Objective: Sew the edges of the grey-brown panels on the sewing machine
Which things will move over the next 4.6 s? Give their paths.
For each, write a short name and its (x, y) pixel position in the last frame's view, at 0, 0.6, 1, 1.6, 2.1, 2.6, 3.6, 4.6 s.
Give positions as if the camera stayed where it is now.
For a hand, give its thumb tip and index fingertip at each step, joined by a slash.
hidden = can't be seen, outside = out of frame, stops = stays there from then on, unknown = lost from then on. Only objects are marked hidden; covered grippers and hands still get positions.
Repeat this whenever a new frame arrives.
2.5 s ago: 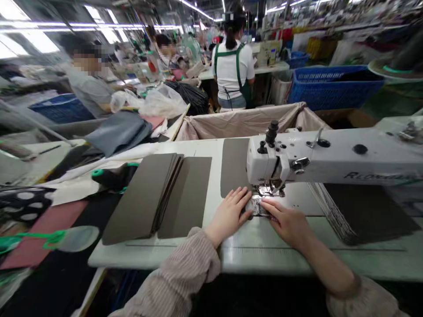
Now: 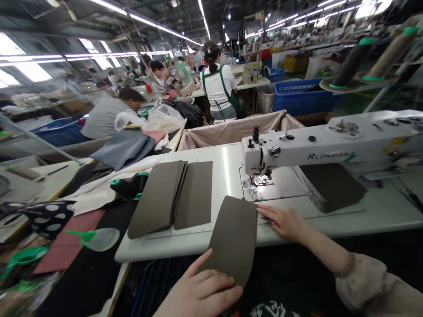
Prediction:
grey-brown panel: (235, 236) (233, 223) (240, 214) (240, 214) (242, 213) (242, 217) (242, 217) (246, 216)
small thread snips: hidden (290, 233) (317, 237) (294, 239) (291, 238) (300, 241) (301, 239) (313, 236)
left hand: (222, 303)/(246, 294) (191, 241)/(212, 244) (283, 240)/(286, 226) (282, 234)/(283, 235) (285, 239)/(286, 245) (280, 232)/(287, 223) (291, 236)/(292, 232) (278, 244)/(271, 255)
right hand: (274, 221)/(257, 208) (298, 239)/(281, 223) (307, 234)/(306, 237) (298, 244)/(298, 247) (296, 241)/(297, 249) (301, 245)/(302, 250) (305, 244)/(306, 251) (306, 237)/(307, 237)

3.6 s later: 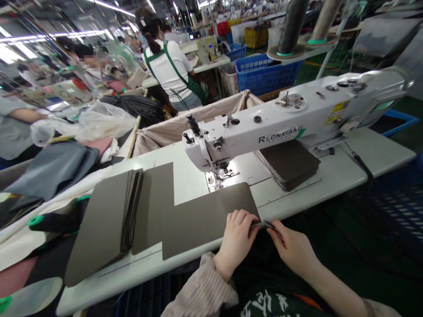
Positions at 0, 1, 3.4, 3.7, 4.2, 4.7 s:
grey-brown panel: (209, 220) (211, 219) (99, 223) stops
grey-brown panel: (290, 161) (290, 161) (284, 168) (235, 232) (215, 245) (222, 230)
small thread snips: (268, 226) (278, 221) (288, 211) (223, 293) hidden hidden
left hand: (257, 227)/(258, 223) (242, 243)/(236, 256) (133, 242)/(131, 225) (234, 233)/(235, 208) (207, 230)/(210, 219) (222, 212)/(218, 191)
right hand: (271, 231)/(274, 237) (271, 225)/(273, 223) (281, 223)/(266, 214) (221, 298)/(216, 293) (226, 194)/(214, 186) (231, 193)/(219, 185)

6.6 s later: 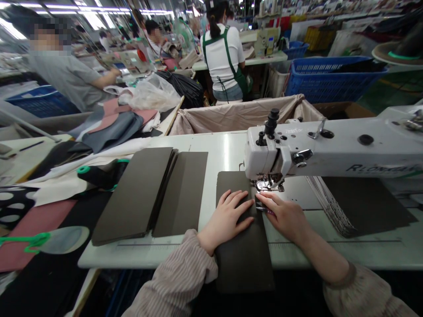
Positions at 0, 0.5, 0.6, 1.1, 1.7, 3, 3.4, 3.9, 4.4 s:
grey-brown panel: (241, 225) (239, 207) (238, 204) (237, 188) (234, 174) (233, 160) (233, 161) (232, 161) (226, 221)
left hand: (252, 219)/(255, 202) (252, 218)/(255, 202) (252, 218)/(255, 202) (251, 217)/(255, 202) (250, 215)/(254, 200) (254, 205)/(253, 185) (254, 205)/(253, 185) (253, 203)/(248, 180) (237, 282)/(250, 256)
right hand: (269, 209)/(257, 195) (269, 209)/(257, 195) (269, 209)/(257, 195) (269, 209)/(258, 195) (269, 209)/(258, 195) (270, 209)/(258, 196) (270, 210)/(258, 196) (269, 209)/(258, 196) (268, 221)/(255, 206)

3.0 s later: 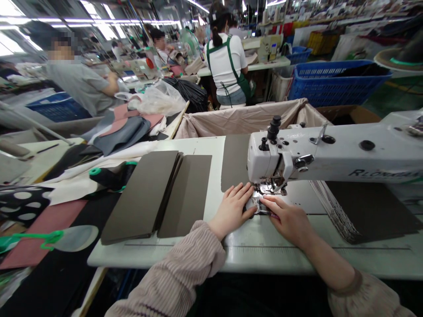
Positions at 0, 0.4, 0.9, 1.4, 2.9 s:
grey-brown panel: (237, 164) (237, 164) (236, 164) (229, 225) (241, 248)
left hand: (257, 209)/(256, 189) (257, 208)/(256, 188) (256, 207)/(252, 183) (240, 285)/(253, 259) (296, 281)/(297, 285)
right hand: (273, 213)/(261, 200) (274, 213)/(261, 199) (273, 212)/(261, 200) (272, 224)/(258, 209) (308, 285)/(309, 293)

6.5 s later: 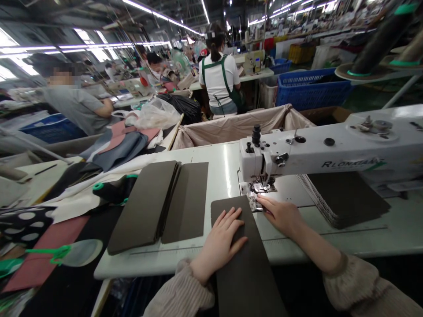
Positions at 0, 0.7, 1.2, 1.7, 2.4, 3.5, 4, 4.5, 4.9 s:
grey-brown panel: (245, 257) (246, 243) (247, 242) (247, 240) (244, 223) (236, 188) (233, 180) (232, 171) (231, 169)
left hand: (246, 239)/(247, 226) (256, 229)/(256, 201) unknown

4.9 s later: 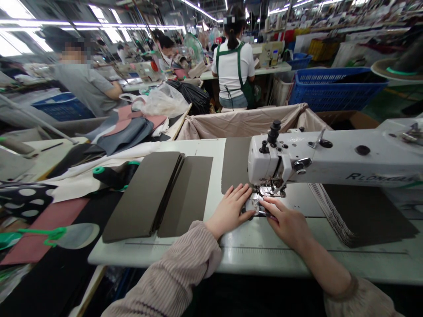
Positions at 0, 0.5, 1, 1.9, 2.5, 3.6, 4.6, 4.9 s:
grey-brown panel: (237, 166) (238, 167) (237, 168) (237, 206) (226, 278) (237, 242) (236, 256) outside
small thread snips: hidden hidden hidden hidden (265, 253) (303, 277) (315, 281) (337, 251)
left hand: (256, 213)/(255, 190) (255, 212)/(256, 190) (254, 213)/(256, 190) (262, 282)/(254, 237) outside (291, 271)/(292, 274) (180, 285)/(192, 276) (165, 265)/(172, 255)
right hand: (272, 215)/(260, 202) (272, 215)/(261, 202) (271, 215)/(260, 201) (272, 214)/(265, 204) (270, 256)/(254, 235) (305, 284)/(306, 287) (307, 280)/(292, 264) (319, 255)/(311, 244)

